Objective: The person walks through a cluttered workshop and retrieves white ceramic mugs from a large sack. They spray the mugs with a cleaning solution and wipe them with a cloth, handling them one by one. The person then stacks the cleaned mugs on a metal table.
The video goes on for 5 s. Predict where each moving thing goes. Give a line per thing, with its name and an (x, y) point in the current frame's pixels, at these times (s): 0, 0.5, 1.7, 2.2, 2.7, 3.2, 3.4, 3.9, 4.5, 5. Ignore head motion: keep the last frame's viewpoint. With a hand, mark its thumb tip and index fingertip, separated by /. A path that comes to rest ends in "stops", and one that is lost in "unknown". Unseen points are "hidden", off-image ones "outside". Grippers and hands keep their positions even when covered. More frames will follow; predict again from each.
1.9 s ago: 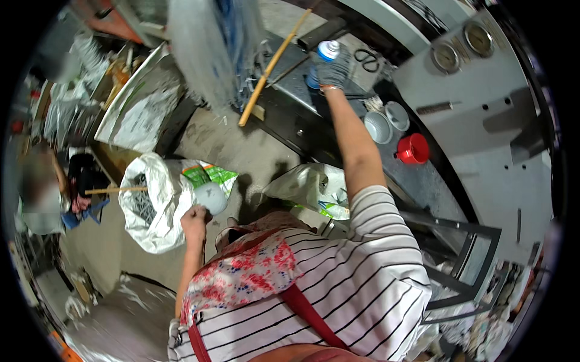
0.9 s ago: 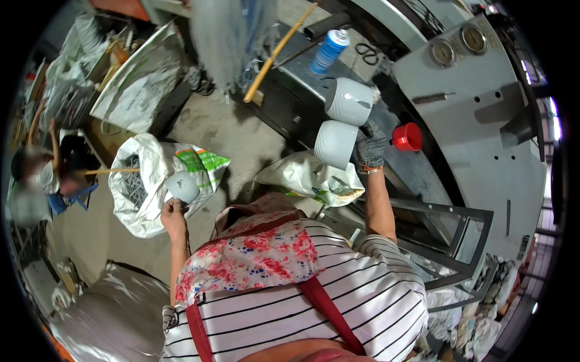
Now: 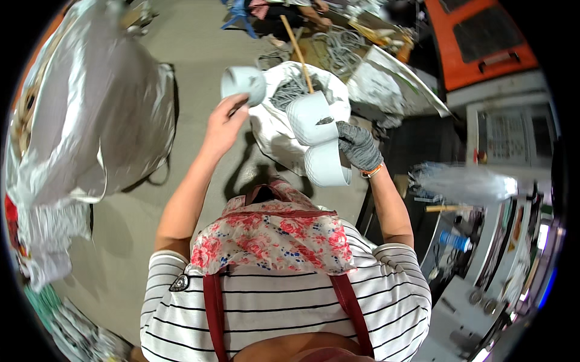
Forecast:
small pale grey cup with a dark blotch: (243, 86) (262, 64) (204, 103) (181, 123) (185, 69) outside outside outside (114, 3) (105, 2)
pale grey cup with a dark streak: (312, 118) (266, 101) (226, 119) (201, 132) (201, 85) (171, 0) outside outside outside hidden
pale grey textured cup: (327, 164) (321, 102) (259, 96) (236, 105) (244, 74) outside outside outside outside outside
left hand: (245, 109)/(247, 98) (243, 78)/(254, 81) (200, 113)/(209, 109) (177, 138)/(184, 133) (176, 81)/(183, 79) (160, 3)/(164, 2) outside outside (115, 2)/(113, 5) outside/(107, 2)
right hand: (340, 140)/(334, 129) (293, 89)/(284, 81) (246, 108)/(241, 103) (225, 116)/(217, 111) (225, 75)/(224, 73) outside outside outside outside unknown

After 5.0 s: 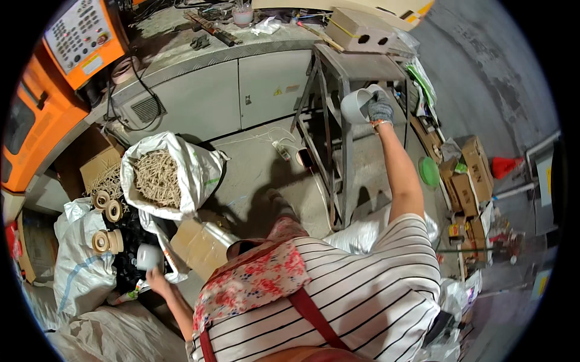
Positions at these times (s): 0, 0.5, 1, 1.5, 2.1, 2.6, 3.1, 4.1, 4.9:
small pale grey cup with a dark blotch: (150, 258) (187, 264) (194, 218) (221, 252) (215, 235) (214, 230) (199, 215) (250, 290) (256, 283)
pale grey cup with a dark streak: (373, 94) (372, 73) (370, 59) (370, 59) (370, 59) hidden hidden hidden hidden
pale grey textured cup: (355, 107) (358, 69) (352, 56) stops
white wiping tissue: (266, 26) (266, 26) (266, 25) (267, 22) (283, 17) (280, 2) (209, 168) (233, 274) (248, 292)
left hand: (155, 267)/(155, 265) (189, 275)/(186, 273) (199, 226)/(194, 224) (227, 257)/(224, 256) (222, 241)/(219, 240) (219, 236)/(216, 239) (209, 229)/(201, 226) (264, 284)/(244, 282) (267, 279)/(252, 278)
right hand: (373, 98)/(375, 95) (369, 64)/(372, 65) (272, 23)/(281, 25) (273, 15)/(278, 18) (288, 3)/(289, 10) (284, 5)/(283, 5) (207, 166)/(194, 158) (208, 274)/(210, 276) (234, 297)/(230, 301)

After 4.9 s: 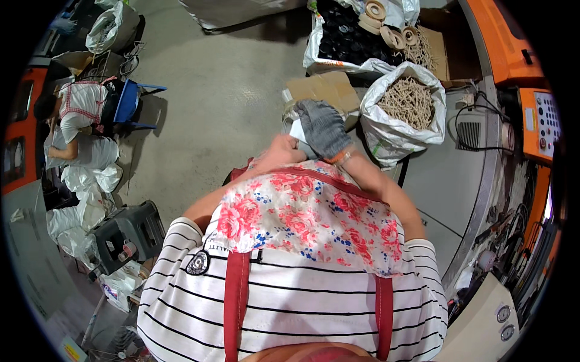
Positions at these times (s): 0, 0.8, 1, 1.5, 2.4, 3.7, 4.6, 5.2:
small pale grey cup with a dark blotch: (303, 145) (158, 104) (152, 111) (200, 99) hidden (383, 218) (410, 191) (362, 166)
pale grey cup with a dark streak: hidden hidden hidden hidden hidden (400, 346) (415, 207) (387, 186)
pale grey textured cup: (406, 329) (406, 329) (406, 329) (406, 329) (406, 329) (400, 328) (403, 255) (406, 230)
white wiping tissue: (298, 130) (294, 85) (300, 85) (202, 101) hidden hidden hidden hidden
left hand: (301, 158)/(310, 143) (168, 107)/(154, 99) (157, 112)/(147, 106) (228, 111)/(223, 93) (317, 134)/(326, 124) (409, 208)/(398, 202) (431, 217)/(453, 213) (414, 170)/(398, 164)
right hand: (305, 115)/(302, 107) (290, 72)/(289, 67) (293, 67)/(290, 66) (205, 90)/(196, 82) (321, 122)/(332, 118) (397, 338)/(396, 340) (421, 235)/(423, 224) (401, 206)/(405, 199)

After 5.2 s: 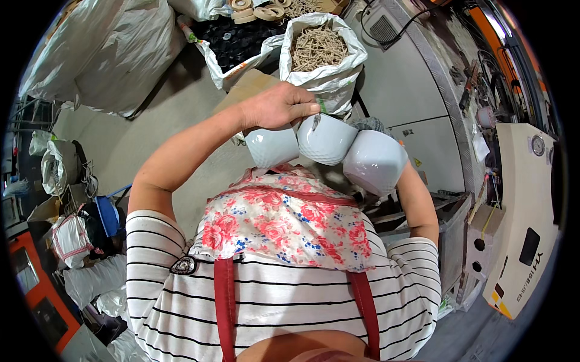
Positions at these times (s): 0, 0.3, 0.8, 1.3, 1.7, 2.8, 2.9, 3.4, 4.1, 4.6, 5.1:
small pale grey cup with a dark blotch: (272, 145) (269, 132) (255, 136) (295, 147) (262, 152) (260, 178) (256, 185) (248, 199) (245, 196) (246, 216) (153, 212)
pale grey cup with a dark streak: (326, 138) (332, 118) (353, 118) (347, 142) (281, 124) (277, 116) (269, 126) (254, 148) (264, 155) (267, 164) (146, 159)
pale grey textured cup: (374, 162) (363, 162) (397, 167) (417, 161) (428, 113) (321, 155) (312, 160) (293, 170) (288, 176) (290, 183) (122, 184)
white wiping tissue: hidden hidden hidden hidden (384, 130) (350, 111) (348, 114) (294, 154) hidden hidden (152, 150)
left hand: (319, 110)/(305, 115) (296, 94)/(294, 97) (283, 112)/(299, 95) (330, 135)/(331, 129) (278, 118)/(278, 111) (286, 153)/(277, 150) (279, 158)/(272, 158) (267, 175)/(268, 173) (256, 175)/(256, 177) (256, 185)/(259, 180) (148, 180)/(153, 181)
right hand: (351, 145)/(350, 136) (358, 136)/(353, 128) (374, 141)/(371, 135) (382, 133)/(370, 124) (376, 114)/(381, 95) (352, 98)/(343, 104) (353, 108)/(344, 108) (296, 162)/(294, 154) (293, 171)/(290, 167) (285, 157)/(282, 157) (147, 150)/(149, 151)

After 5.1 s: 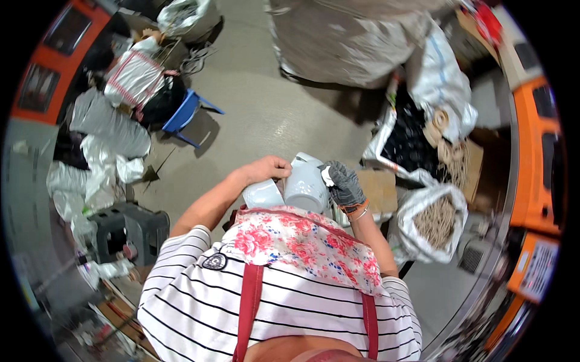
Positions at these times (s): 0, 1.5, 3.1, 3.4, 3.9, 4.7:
small pale grey cup with a dark blotch: (263, 195) (188, 3) outside outside outside outside
pale grey cup with a dark streak: (306, 163) outside hidden hidden hidden hidden
pale grey textured cup: (305, 189) outside outside outside outside outside
white wiping tissue: (326, 176) outside outside hidden hidden hidden
left hand: (291, 177)/(290, 180) outside outside outside outside outside
right hand: (325, 173)/(321, 171) outside outside outside outside outside

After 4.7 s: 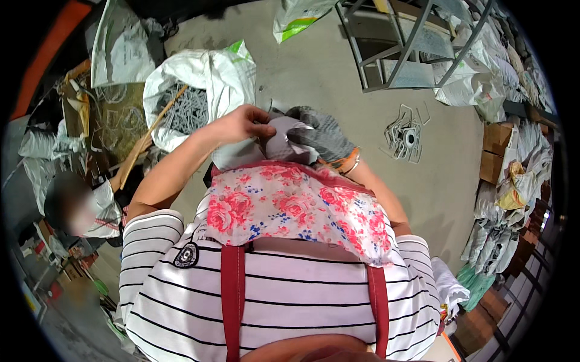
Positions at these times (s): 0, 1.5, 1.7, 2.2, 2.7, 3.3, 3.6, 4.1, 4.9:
small pale grey cup with a dark blotch: (236, 154) (195, 35) (200, 50) (184, 56) (183, 58) (222, 34) (218, 31) (119, 112) outside
pale grey cup with a dark streak: hidden (156, 43) (164, 64) (145, 72) (138, 72) (193, 32) (189, 32) (86, 141) outside
pale grey textured cup: (290, 141) outside outside stops
left hand: (272, 134)/(274, 133) (168, 43)/(161, 54) (177, 63)/(172, 71) (159, 70)/(157, 75) (155, 75)/(151, 79) (193, 40)/(190, 43) (189, 39)/(186, 41) (100, 141)/(94, 146) outside
right hand: (288, 135)/(290, 121) outside outside outside outside outside outside outside outside

